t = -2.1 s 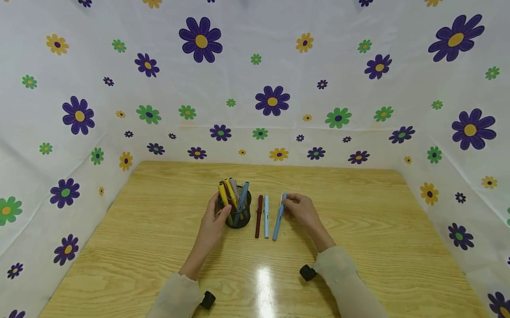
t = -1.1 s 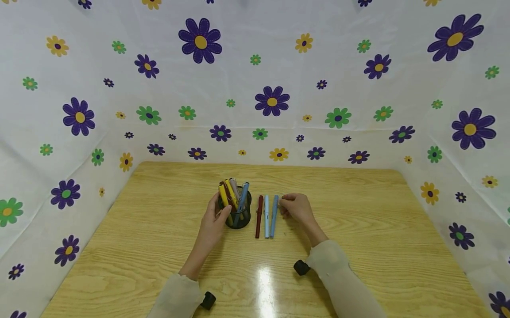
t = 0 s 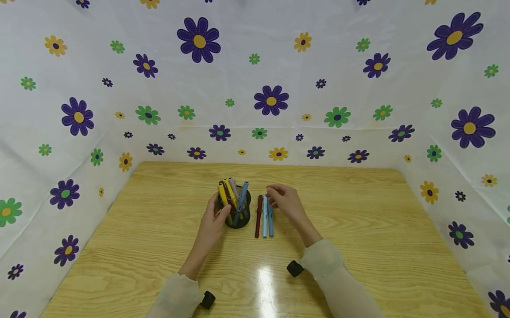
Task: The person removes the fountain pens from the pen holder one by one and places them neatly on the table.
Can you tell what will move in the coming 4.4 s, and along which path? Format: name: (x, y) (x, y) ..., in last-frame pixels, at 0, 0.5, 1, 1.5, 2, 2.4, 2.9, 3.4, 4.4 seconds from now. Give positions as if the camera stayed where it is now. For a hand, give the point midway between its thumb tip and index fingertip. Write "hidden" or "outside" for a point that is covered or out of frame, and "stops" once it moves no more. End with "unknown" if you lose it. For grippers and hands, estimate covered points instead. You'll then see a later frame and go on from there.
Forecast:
blue fountain pen: (242, 200) (242, 200) (242, 199) (242, 199) (247, 195) (253, 191) (262, 187) (276, 188) (292, 201)
right hand: (268, 187) (253, 185) (246, 185) (245, 187) (252, 183) (261, 178) (274, 175) (287, 175) (300, 183)

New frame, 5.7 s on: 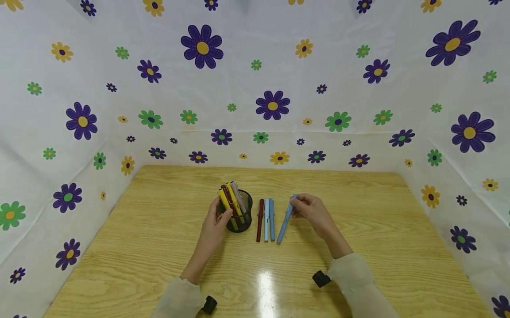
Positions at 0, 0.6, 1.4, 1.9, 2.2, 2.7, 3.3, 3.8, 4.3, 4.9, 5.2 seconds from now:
right hand: (291, 200) (289, 199) (287, 197) (286, 198) (284, 200) (285, 199) (282, 194) (270, 187) (256, 183) (241, 184) (237, 186)

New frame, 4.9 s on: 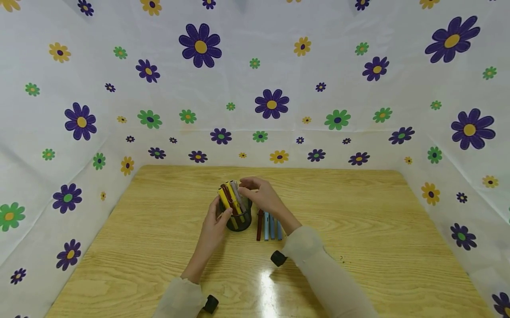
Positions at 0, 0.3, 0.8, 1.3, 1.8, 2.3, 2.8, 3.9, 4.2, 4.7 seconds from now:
pale lavender fountain pen: (238, 195) (239, 196) (240, 197) (245, 193) (250, 189) (253, 188) (256, 187) (277, 182) (285, 182) (293, 185)
right hand: (241, 184) (237, 185) (238, 186) (247, 181) (255, 176) (261, 175) (265, 174) (287, 170) (294, 171) (303, 172)

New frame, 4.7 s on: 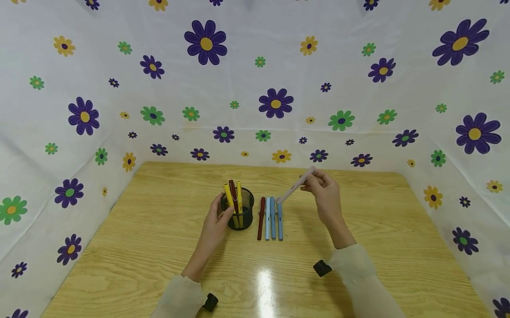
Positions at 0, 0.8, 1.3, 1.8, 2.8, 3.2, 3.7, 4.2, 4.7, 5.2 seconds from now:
pale lavender fountain pen: (296, 185) (299, 194) (300, 201) (297, 210) (295, 215) (294, 216) (290, 216) stops
right hand: (306, 172) (310, 179) (308, 186) (304, 193) (301, 198) (299, 198) (296, 196) stops

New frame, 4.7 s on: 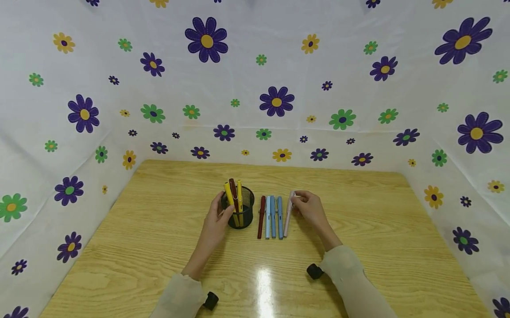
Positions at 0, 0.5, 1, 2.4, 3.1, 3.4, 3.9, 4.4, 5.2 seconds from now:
right hand: (293, 193) (292, 194) (291, 195) (291, 195) (273, 186) (261, 182) (247, 181) (240, 182) (248, 182)

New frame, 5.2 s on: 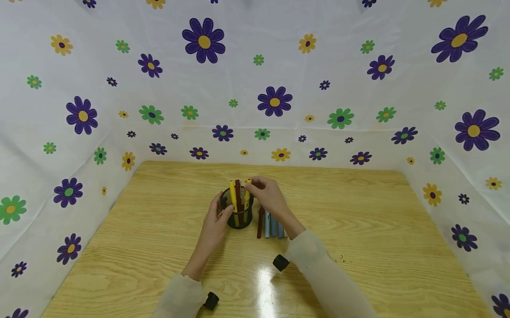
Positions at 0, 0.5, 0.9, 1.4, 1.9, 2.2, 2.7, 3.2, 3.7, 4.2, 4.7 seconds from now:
yellow fountain pen: (247, 198) (252, 193) (259, 189) (277, 184) (292, 188) (298, 191) (310, 194) (318, 197) (316, 203) (311, 208) (306, 215)
right hand: (247, 182) (256, 178) (269, 175) (288, 171) (303, 173) (309, 175) (318, 178) (325, 181) (322, 186) (316, 190) (311, 195)

